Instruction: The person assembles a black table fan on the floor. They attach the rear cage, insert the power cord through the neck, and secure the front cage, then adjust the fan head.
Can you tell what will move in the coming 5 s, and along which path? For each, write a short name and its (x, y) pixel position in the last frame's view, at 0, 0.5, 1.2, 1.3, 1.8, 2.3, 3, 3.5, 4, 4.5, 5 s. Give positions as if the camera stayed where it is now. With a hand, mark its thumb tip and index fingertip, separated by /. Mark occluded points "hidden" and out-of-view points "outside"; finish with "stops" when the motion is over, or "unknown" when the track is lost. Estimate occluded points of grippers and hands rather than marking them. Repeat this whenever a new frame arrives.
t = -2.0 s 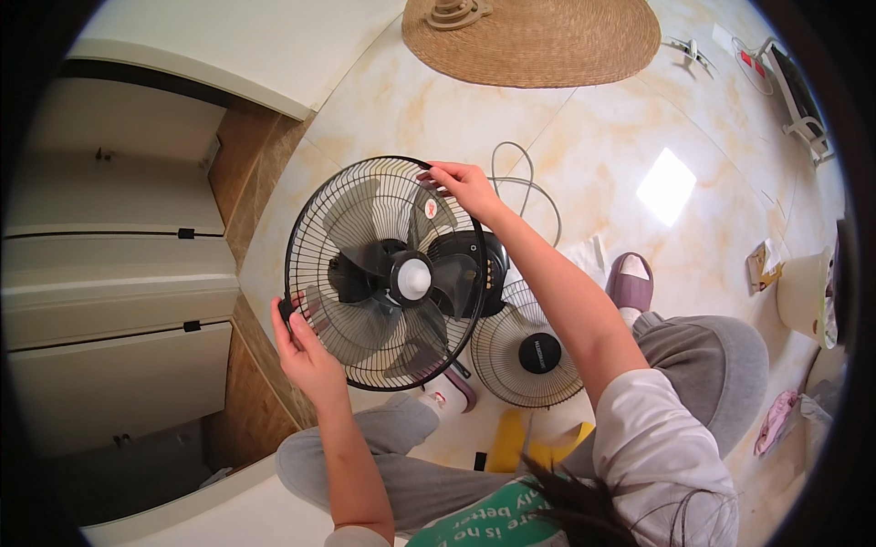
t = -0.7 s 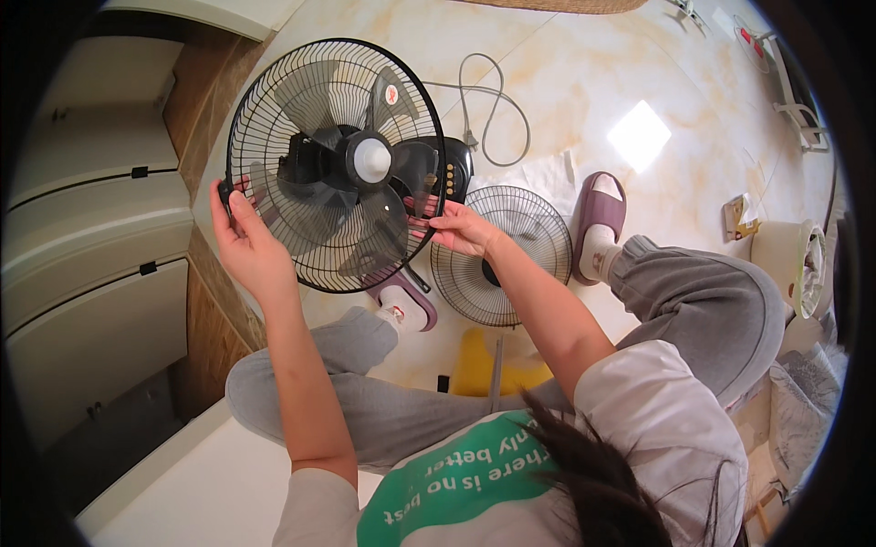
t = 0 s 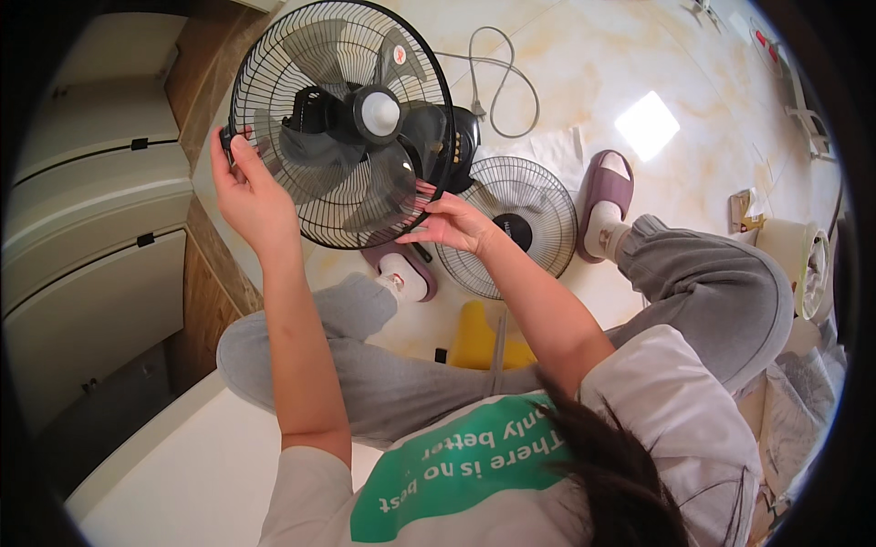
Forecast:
black fan cage rim ring: (341, 126) (350, 124) (347, 124) (346, 124) (347, 122) (347, 123) (342, 126) (334, 124) (378, 122) (375, 114) (351, 132)
left hand: (240, 136)/(224, 129) (238, 140)/(222, 130) (246, 148)/(228, 137) (249, 154)/(227, 144) (311, 215)/(270, 210) (305, 220)/(265, 205) (299, 226)/(260, 209) (273, 218)/(245, 200) (262, 162)/(256, 144) (261, 153)/(259, 135) (265, 150)/(253, 133)
right hand: (427, 214)/(403, 188) (436, 201)/(418, 184) (439, 181)/(426, 184) (438, 182)/(424, 184) (438, 181)/(423, 185) (435, 181)/(420, 187) (445, 115)/(434, 118) (442, 103)/(428, 92) (481, 157)/(476, 137) (493, 74)/(496, 35) (428, 26)/(398, 5)

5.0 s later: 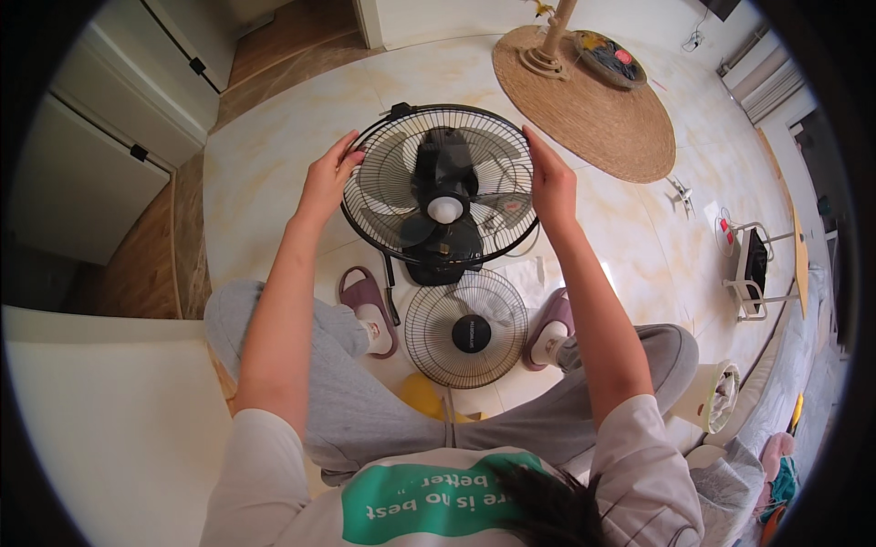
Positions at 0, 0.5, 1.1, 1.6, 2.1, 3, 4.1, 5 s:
left hand: (359, 153)/(355, 134) (353, 162)/(348, 151) (356, 159)/(352, 147) (358, 157)/(354, 148) (356, 158)/(352, 151) (348, 203)/(345, 198) (381, 238)/(389, 240) (380, 237)/(384, 236)
right hand: (533, 151)/(527, 129) (541, 166)/(544, 152) (537, 149)/(538, 133) (537, 154)/(539, 145) (538, 192)/(545, 181) (518, 224)/(512, 227) stops

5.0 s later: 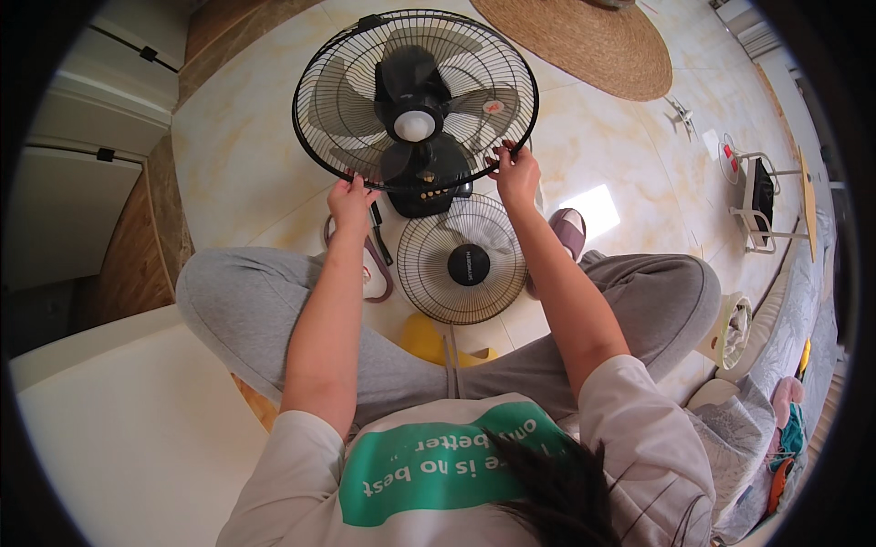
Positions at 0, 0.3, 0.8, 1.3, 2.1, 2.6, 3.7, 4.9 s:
left hand: (358, 175)/(362, 174) (349, 173)/(353, 172) (306, 129)/(311, 132) (296, 111)/(303, 110) (370, 177)/(372, 174) (345, 160)/(353, 161) (312, 126)/(323, 119) (316, 83)/(312, 71)

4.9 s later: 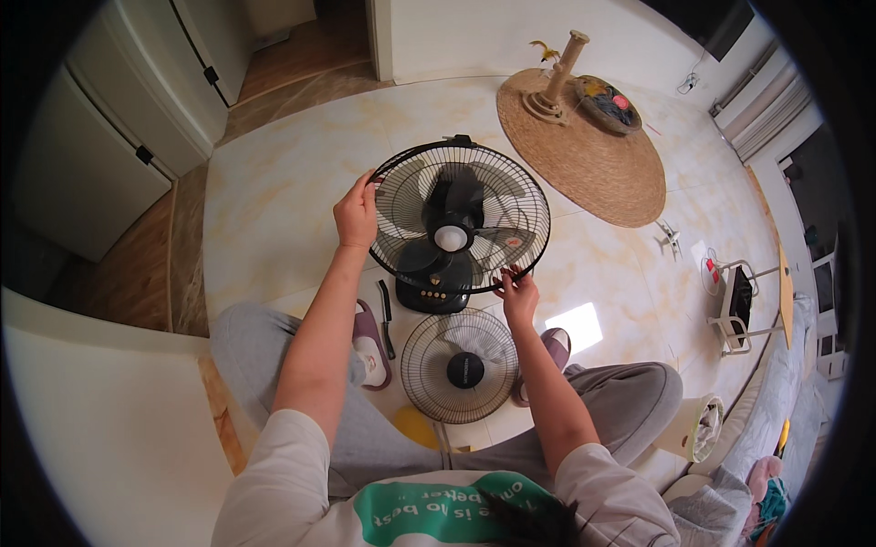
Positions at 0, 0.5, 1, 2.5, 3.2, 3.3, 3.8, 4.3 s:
left hand: (372, 182)/(370, 169) (385, 162)/(387, 155) (386, 162)/(386, 152) (391, 153)/(394, 142) (392, 161)/(395, 151) (392, 160)/(395, 151) (391, 160)/(394, 151) (481, 156)/(501, 151)
right hand: (505, 275)/(509, 266) (504, 276)/(509, 267) (522, 261)/(540, 249) (513, 174)/(510, 157) (518, 175)/(517, 166) (518, 174)/(518, 166) (520, 179)/(523, 174) (520, 179)/(522, 172)

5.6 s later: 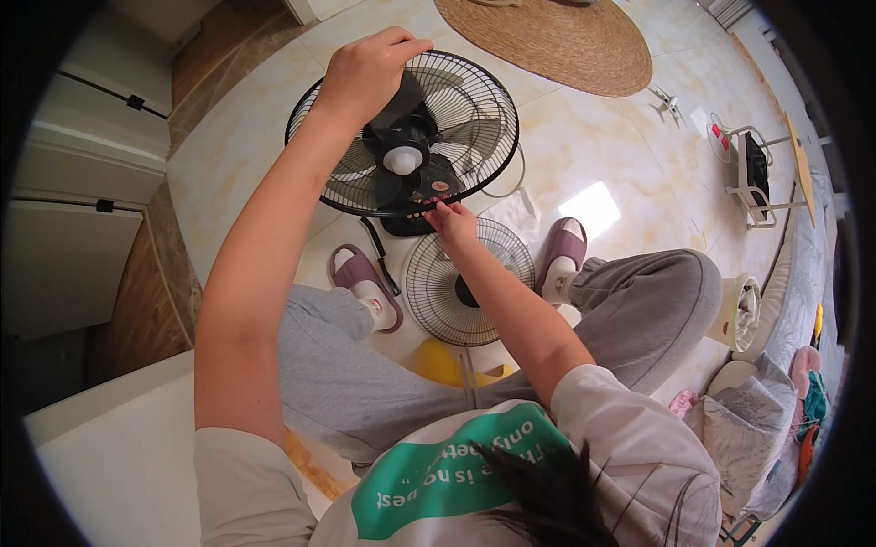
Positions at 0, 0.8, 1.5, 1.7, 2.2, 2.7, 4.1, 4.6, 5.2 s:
left hand: (401, 55)/(426, 46) (408, 53)/(425, 43) (405, 55)/(422, 44) (406, 55)/(423, 44) (406, 55)/(423, 43) (398, 56)/(418, 48) (383, 68)/(401, 58) stops
right hand: (438, 201)/(436, 201) (331, 206)/(329, 207) (368, 214)/(359, 211) (378, 216)/(369, 215) (429, 207)/(418, 208) (491, 177)/(488, 164) (499, 136)/(494, 115) (473, 106)/(473, 83) (456, 99)/(461, 74)

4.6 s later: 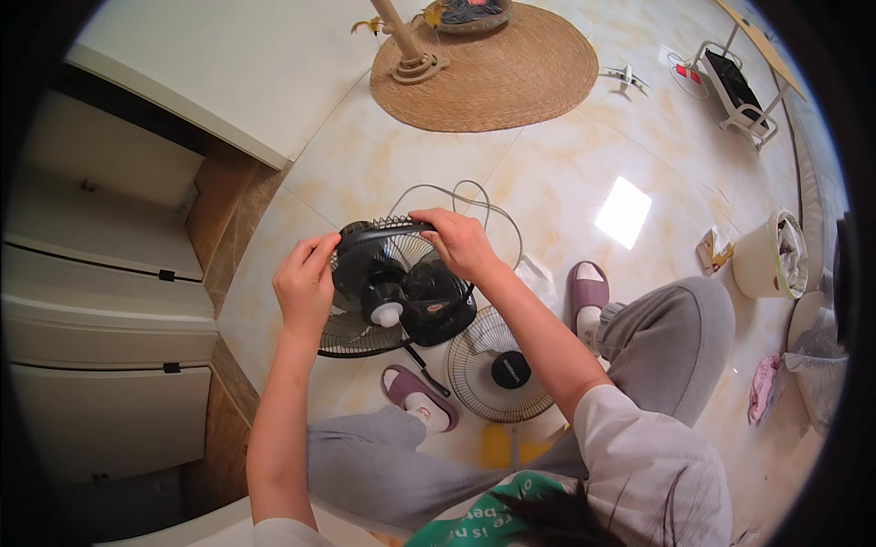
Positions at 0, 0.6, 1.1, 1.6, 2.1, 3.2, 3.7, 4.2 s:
front wire fan grille with black hub: (506, 365) (506, 365) (506, 365) (506, 365) (506, 365) (515, 360) (468, 360) (389, 323)
left hand: (326, 252)/(335, 237) (328, 255)/(336, 240) (330, 255)/(338, 240) (334, 248)/(335, 226) (311, 254)/(314, 243) (470, 364)/(453, 375) (406, 389)/(377, 371) (330, 333)/(309, 327)
right hand: (426, 233)/(414, 213) (405, 238)/(397, 215) (402, 237)/(403, 215) (433, 238)/(427, 199) (446, 232)/(445, 224) (539, 317)/(558, 304) (545, 317)/(562, 271) (460, 276)/(494, 240)

